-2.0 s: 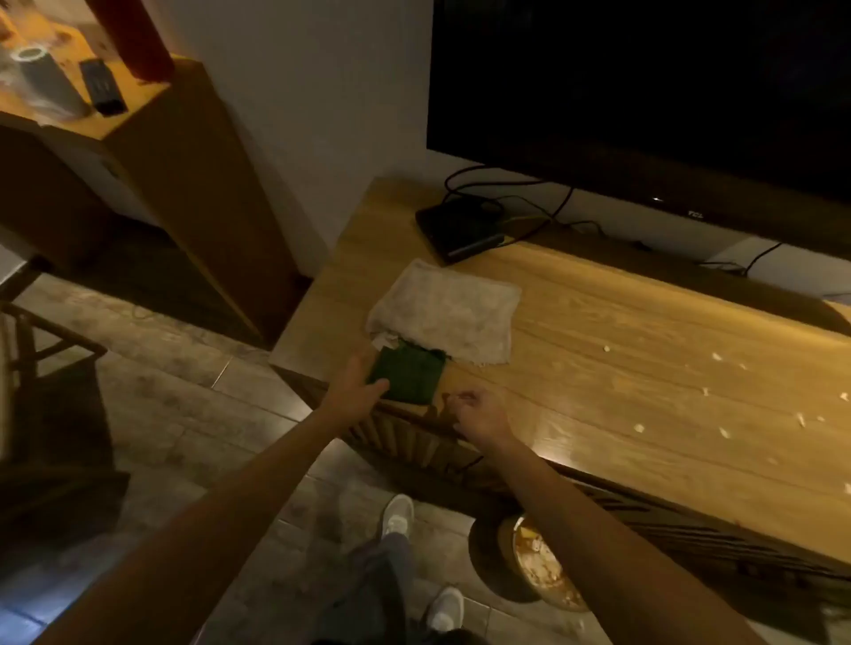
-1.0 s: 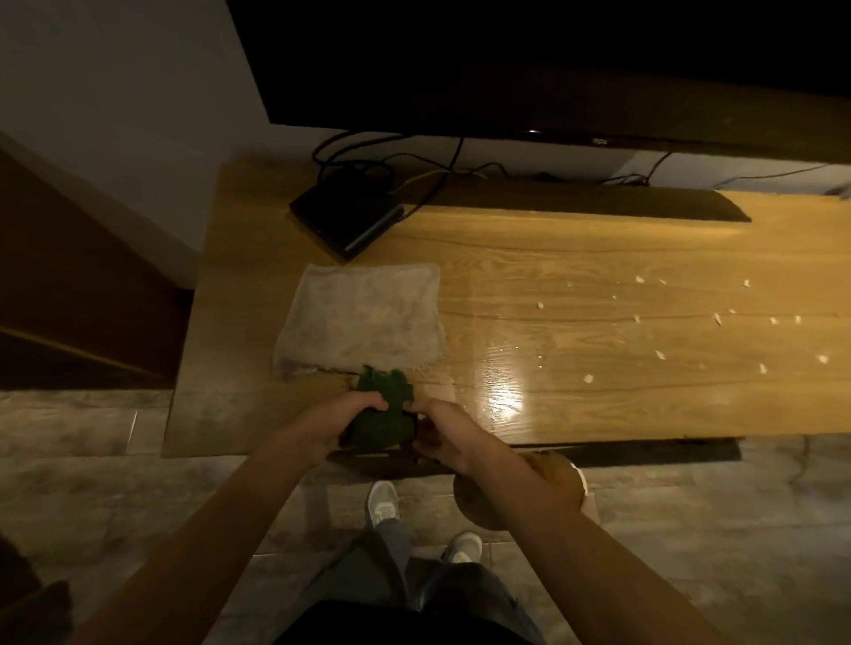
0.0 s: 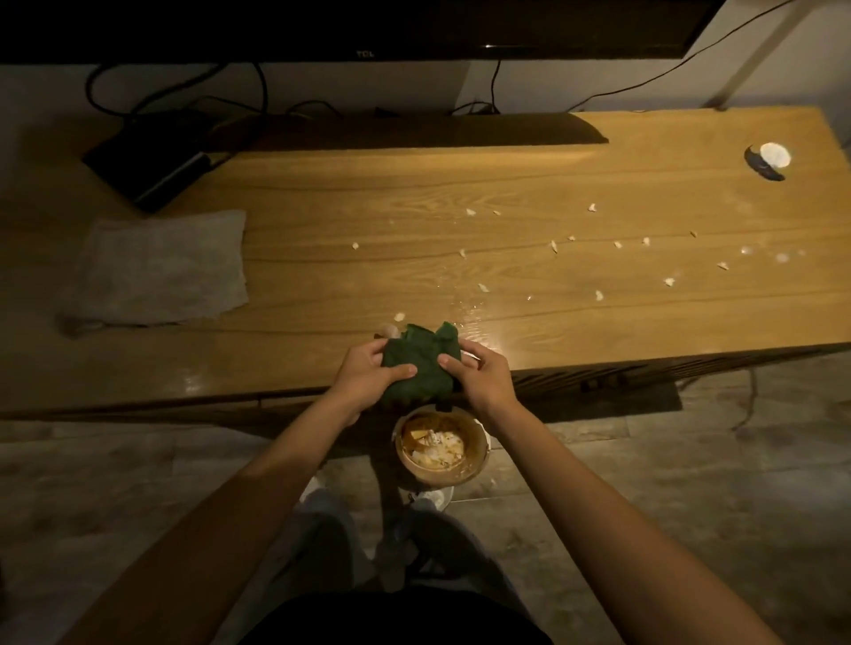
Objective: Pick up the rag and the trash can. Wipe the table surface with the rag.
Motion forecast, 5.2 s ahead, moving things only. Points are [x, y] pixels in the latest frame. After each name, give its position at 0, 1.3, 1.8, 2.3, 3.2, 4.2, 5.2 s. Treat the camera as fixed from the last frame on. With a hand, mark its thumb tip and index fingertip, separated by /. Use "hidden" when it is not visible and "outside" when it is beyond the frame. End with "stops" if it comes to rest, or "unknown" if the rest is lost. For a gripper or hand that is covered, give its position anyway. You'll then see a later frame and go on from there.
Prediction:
green rag: [420, 363] [408, 360] [408, 360] [408, 360] [408, 360] [408, 360] [377, 378]
small beige trash can: [440, 446] [440, 446] [440, 446] [440, 446] [449, 487] [469, 524] [362, 485]
left hand: [416, 372]/[407, 347] [378, 521]/[344, 493] unknown
right hand: [439, 360]/[451, 345] [476, 465]/[491, 441] [508, 483]/[510, 480] [489, 449]/[494, 441] [503, 484]/[501, 468] [524, 466]/[535, 476] [407, 388]/[374, 361]

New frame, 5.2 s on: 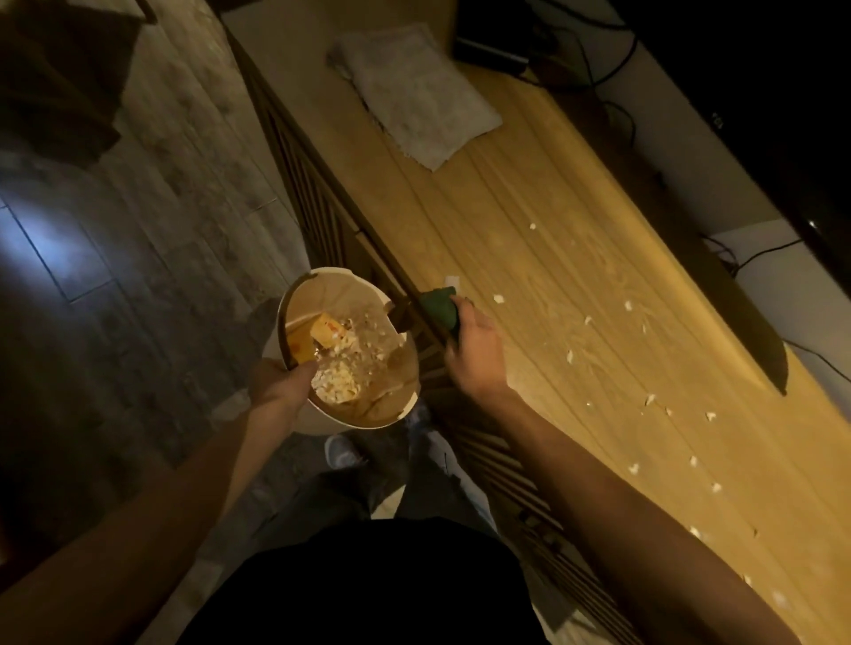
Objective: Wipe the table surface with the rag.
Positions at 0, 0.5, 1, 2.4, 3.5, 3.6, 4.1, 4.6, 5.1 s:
green rag: [440, 310] [551, 182] [581, 179] [516, 220] [513, 281] [551, 263] [647, 206] [541, 244] [399, 388]
small beige trash can: [346, 351] [353, 343] [349, 330] [363, 360] [375, 387] [384, 385] [405, 389] [414, 395] [407, 421]
left hand: [316, 362]/[303, 370] [327, 351]/[306, 361] [314, 350]/[295, 375] [327, 379]/[315, 391] [348, 384]/[325, 395] [358, 383]/[330, 394] [353, 407]/[342, 426] [366, 414]/[357, 428] [372, 434]/[364, 452]
right hand: [447, 339]/[453, 298] [555, 197]/[559, 174] [580, 186]/[587, 163] [524, 216]/[523, 204] [529, 275]/[526, 258] [567, 254]/[564, 238] [669, 198]/[669, 188] [556, 256]/[550, 227] [416, 397]/[391, 375]

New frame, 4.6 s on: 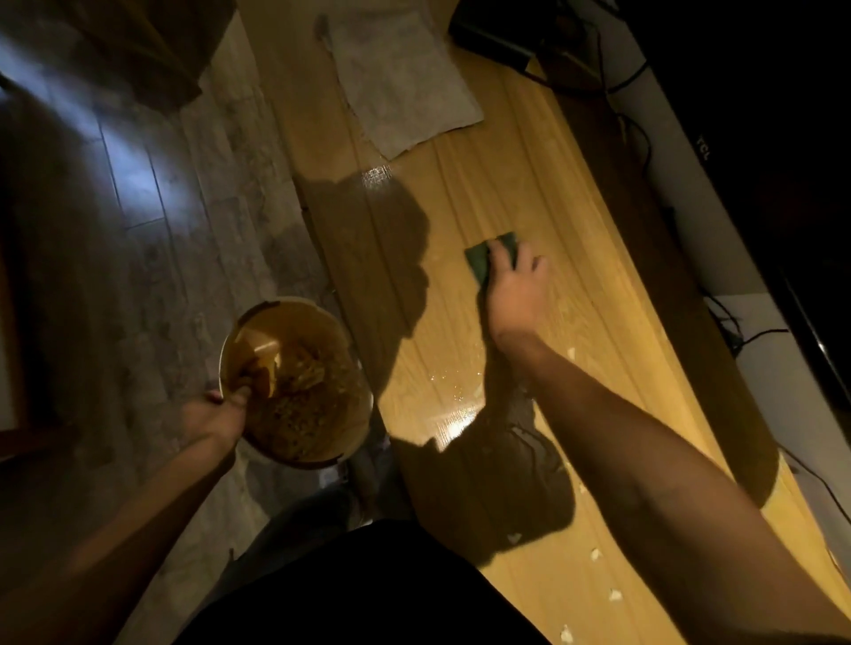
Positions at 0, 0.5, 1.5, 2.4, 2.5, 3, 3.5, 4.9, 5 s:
green rag: [488, 259] [280, 373] [682, 329] [518, 348] [489, 356] [311, 448] [429, 395] [300, 448] [312, 452]
small beige trash can: [295, 383] [270, 403] [308, 435] [316, 453] [313, 455] [294, 454] [296, 460] [293, 473] [294, 481]
left hand: [247, 389]/[237, 400] [235, 409]/[220, 424] [270, 447]/[255, 463] [278, 467]/[261, 485] [274, 465]/[259, 484] [260, 469]/[251, 473] [267, 461]/[253, 467] [257, 482]/[246, 501] [263, 494]/[251, 509]
right hand: [500, 277]/[501, 243] [295, 386]/[275, 356] [705, 331]/[699, 315] [523, 362]/[526, 330] [499, 368]/[498, 336] [323, 469]/[311, 428] [444, 397]/[444, 372] [300, 463]/[296, 429] [323, 468]/[308, 425]

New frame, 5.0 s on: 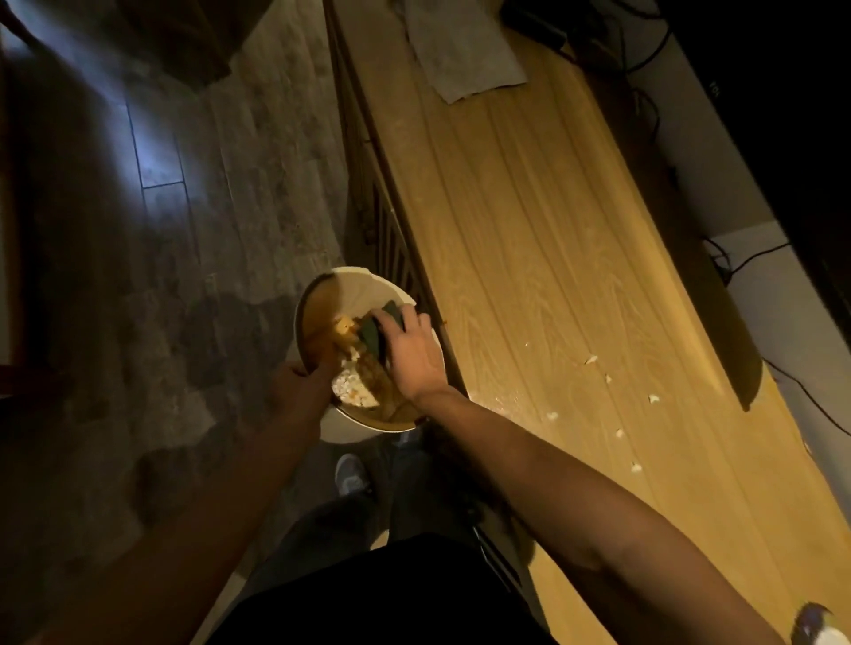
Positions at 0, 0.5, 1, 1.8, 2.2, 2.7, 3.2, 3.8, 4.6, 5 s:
green rag: [379, 330] [606, 357] [728, 351] [537, 339] [392, 423] [620, 356] [758, 382] [543, 411] [604, 460] [791, 437]
small beige trash can: [363, 352] [370, 401] [393, 404] [402, 413] [387, 422] [403, 439] [415, 446] [421, 460] [421, 518] [426, 507]
left hand: [335, 361]/[323, 374] [352, 393]/[318, 397] [361, 407]/[338, 425] [373, 411]/[355, 431] [355, 427]/[341, 441] [378, 440]/[352, 448] [373, 462]/[382, 474] [397, 465]/[378, 487] [398, 527]/[372, 527] [397, 522]/[374, 533]
right hand: [387, 346]/[378, 305] [622, 362]/[629, 340] [731, 366]/[743, 348] [542, 366]/[548, 325] [394, 435]/[387, 409] [630, 368]/[636, 337] [781, 396]/[792, 381] [542, 432]/[545, 391] [618, 481]/[618, 443] [813, 453]/[807, 421]

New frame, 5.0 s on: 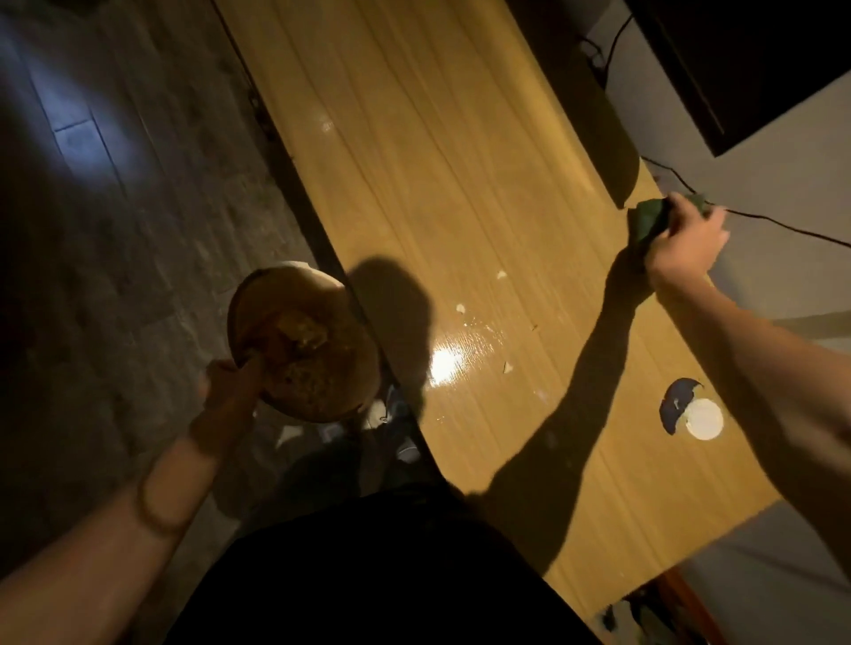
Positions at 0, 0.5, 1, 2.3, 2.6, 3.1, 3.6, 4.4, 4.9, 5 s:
green rag: [657, 219] [586, 224] [370, 317] [677, 280] [616, 294] [346, 419] [407, 418] [705, 329] [572, 364] [523, 380]
small beige trash can: [303, 342] [316, 350] [313, 374] [338, 418] [346, 423] [335, 440] [325, 456] [365, 469] stops
left hand: [265, 350]/[254, 369] [280, 357]/[267, 370] [280, 379]/[262, 399] [304, 429]/[288, 448] [312, 437]/[294, 453] [302, 438]/[289, 460] [295, 466]/[279, 468] [332, 480]/[316, 503] [341, 482]/[329, 501] [339, 480]/[322, 496]
right hand: [676, 229]/[672, 199] [593, 226]/[591, 206] [381, 336]/[367, 303] [697, 282]/[693, 258] [623, 310]/[622, 278] [350, 428]/[339, 397] [420, 423]/[411, 392] [730, 349]/[718, 313] [585, 382]/[577, 344] [535, 401]/[527, 362]

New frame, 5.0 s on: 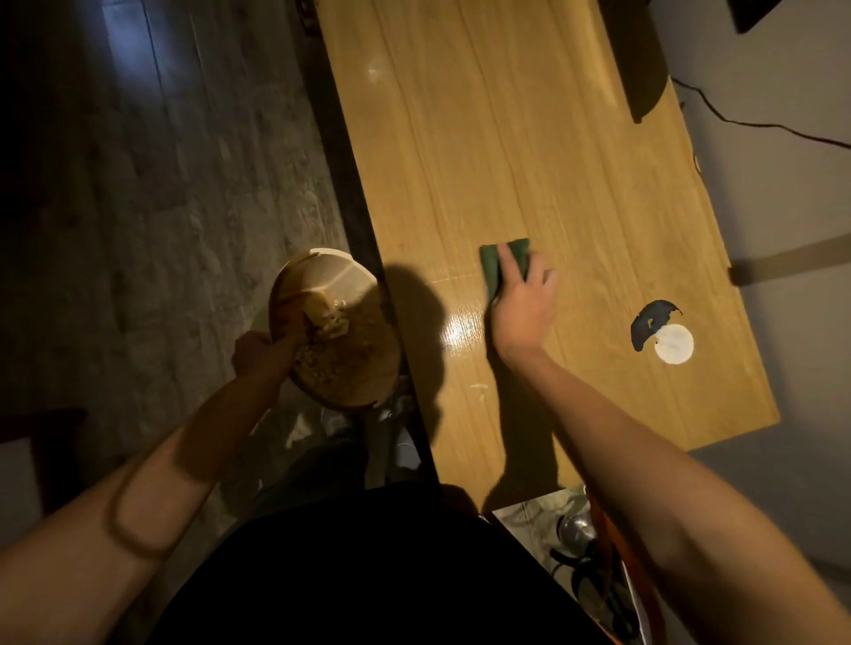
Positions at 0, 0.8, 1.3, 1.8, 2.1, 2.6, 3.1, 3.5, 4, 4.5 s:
green rag: [501, 265] [504, 262] [668, 277] [482, 301] [311, 384] [482, 369] [649, 336] [598, 341] [339, 440] [476, 425]
small beige trash can: [335, 330] [337, 345] [339, 356] [336, 361] [326, 386] [329, 406] [343, 405] [346, 414] [339, 437] [346, 459]
left hand: [303, 329]/[284, 345] [308, 343]/[285, 358] [306, 360]/[288, 375] [302, 368]/[284, 374] [290, 387]/[272, 401] [294, 407]/[274, 410] [309, 417]/[286, 417] [311, 425]/[293, 435] [299, 447]/[286, 455] [309, 467]/[286, 473]
right hand: [509, 289]/[509, 246] [522, 278]/[514, 238] [682, 291]/[678, 261] [486, 321]/[485, 283] [314, 403]/[296, 370] [496, 383]/[491, 346] [668, 348]/[660, 318] [608, 354]/[602, 323] [335, 461]/[329, 434] [495, 433]/[484, 400]

